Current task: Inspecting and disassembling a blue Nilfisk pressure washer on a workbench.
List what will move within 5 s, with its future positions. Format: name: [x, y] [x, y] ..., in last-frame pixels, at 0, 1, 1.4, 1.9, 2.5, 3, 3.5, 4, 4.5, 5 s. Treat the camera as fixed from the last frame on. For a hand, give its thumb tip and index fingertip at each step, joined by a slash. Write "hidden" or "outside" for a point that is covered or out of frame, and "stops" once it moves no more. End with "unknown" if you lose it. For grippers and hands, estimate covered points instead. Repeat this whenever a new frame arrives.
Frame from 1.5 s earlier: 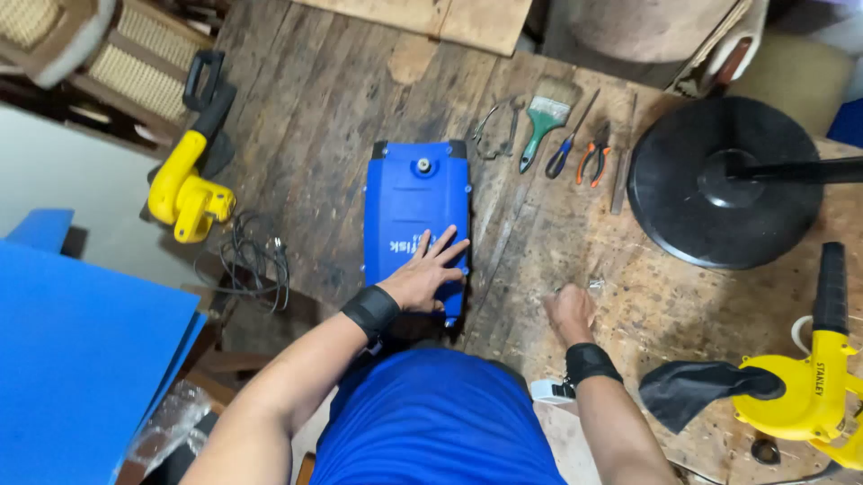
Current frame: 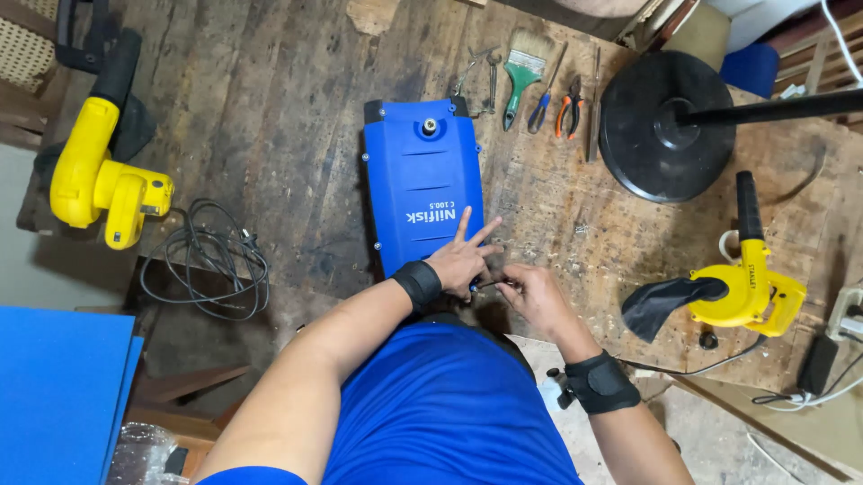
small metal hex key: [491, 284] [505, 245] [483, 221] [483, 227] [480, 236] [474, 238] [473, 235] hidden hidden hidden
left hand: [462, 301]/[483, 285] [446, 236]/[471, 233] [453, 249]/[465, 240] [457, 243]/[461, 240] [459, 244]/[459, 239] [459, 244]/[461, 240] [466, 244]/[460, 239] [462, 242]/[462, 238] stops
right hand: [499, 287]/[505, 279] [507, 248]/[509, 238] [488, 226]/[485, 213] [488, 233]/[486, 224] [488, 245]/[485, 235] [481, 240]/[477, 232] [476, 239]/[471, 237] [484, 246]/[469, 236] [466, 252]/[471, 239] [466, 229]/[462, 213]

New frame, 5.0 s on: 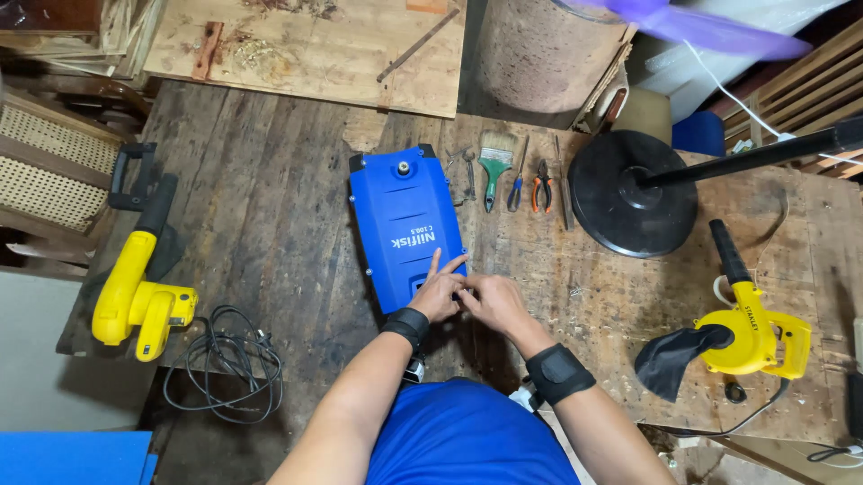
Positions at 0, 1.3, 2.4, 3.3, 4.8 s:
right hand: [460, 292]/[455, 278] [479, 312]/[472, 304] [477, 297]/[467, 280] [476, 314]/[466, 295] [474, 292]/[474, 282]

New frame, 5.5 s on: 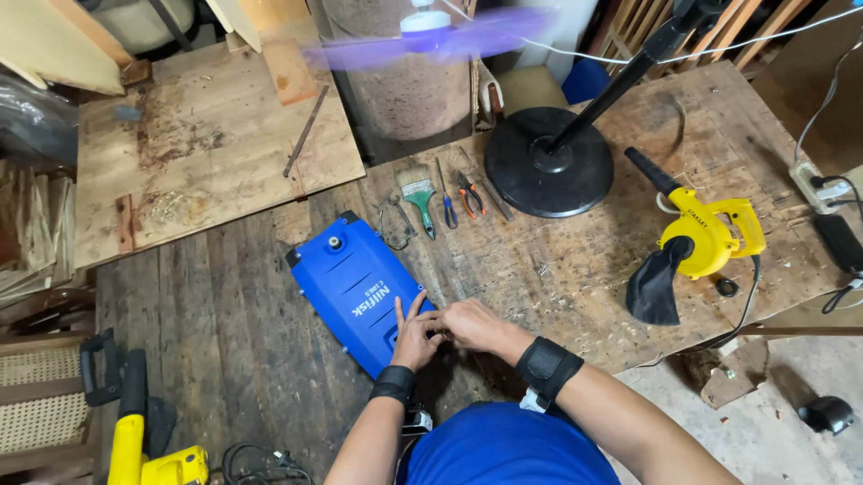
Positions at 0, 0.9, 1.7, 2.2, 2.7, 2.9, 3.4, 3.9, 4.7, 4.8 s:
small metal hex key: hidden [438, 339] [433, 342] [428, 344] [423, 339] [419, 339] [427, 343] [427, 344] [436, 333] [436, 333]
left hand: [442, 339]/[450, 328] [440, 349]/[445, 346] [431, 348]/[432, 346] [433, 349]/[433, 342] [429, 345]/[436, 334] [433, 348]/[433, 343] [429, 349]/[434, 345] [433, 353]/[435, 349] [434, 345]/[440, 334] [432, 346]/[442, 338]
right hand: [449, 339]/[428, 327] [442, 344]/[421, 330] [439, 353]/[428, 340] [430, 351]/[437, 342] [420, 330]/[428, 326] [423, 341]/[418, 329] [437, 342]/[432, 336] [436, 344]/[434, 337] [438, 332]/[450, 330] [433, 334]/[443, 336]

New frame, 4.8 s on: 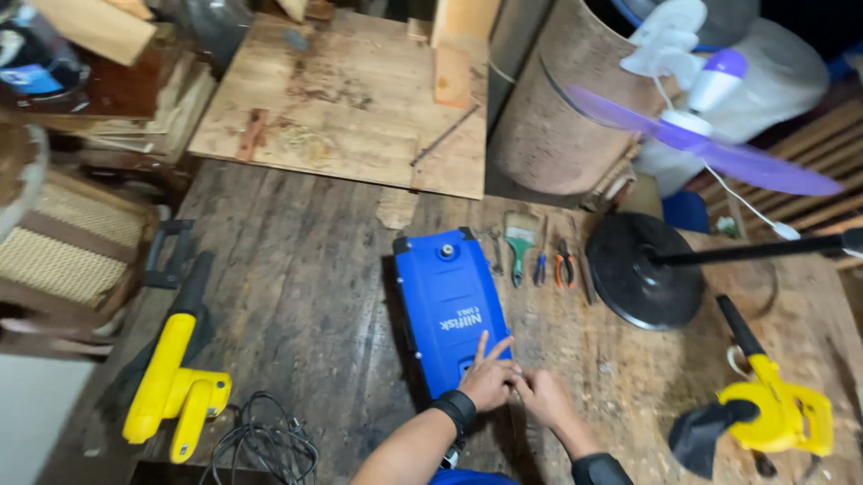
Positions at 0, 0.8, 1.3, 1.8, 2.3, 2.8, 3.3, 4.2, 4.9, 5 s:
right hand: [513, 378]/[518, 382] [534, 394]/[523, 382] [529, 393]/[523, 384] [532, 394]/[522, 384] [522, 374]/[527, 382] [529, 384]/[523, 371] [516, 383]/[507, 369] [526, 404]/[514, 388] [520, 398]/[523, 391] [515, 395]/[516, 389]

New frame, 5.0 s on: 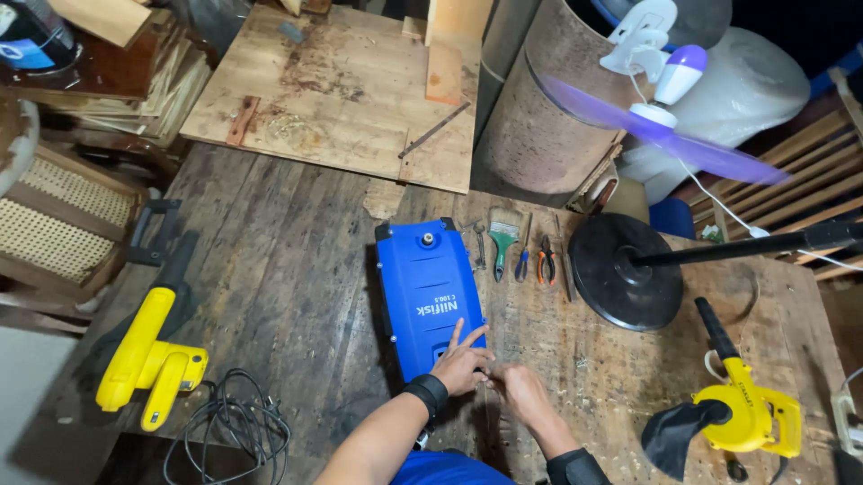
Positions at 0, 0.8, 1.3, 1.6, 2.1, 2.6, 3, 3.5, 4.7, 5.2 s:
right hand: [489, 384]/[490, 378] [493, 356]/[493, 365] [497, 370]/[500, 360] [499, 368]/[501, 366] [492, 369]/[503, 375] [493, 372]/[500, 375] [493, 371]/[504, 384] [494, 370]/[502, 381] [495, 384]/[493, 372] [491, 389]/[497, 378]

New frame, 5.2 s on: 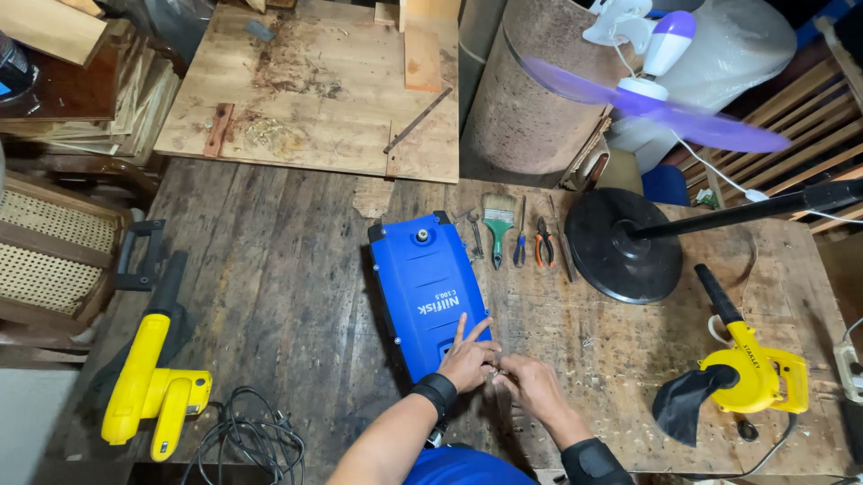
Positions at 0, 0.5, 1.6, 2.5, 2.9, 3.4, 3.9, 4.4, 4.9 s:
right hand: [496, 379]/[501, 367] [494, 372]/[493, 359] [502, 371]/[508, 368] [502, 355]/[506, 375] [496, 371]/[506, 361] [505, 365]/[508, 360] [510, 367]/[501, 354] [510, 365]/[523, 372] [508, 375]/[506, 370]

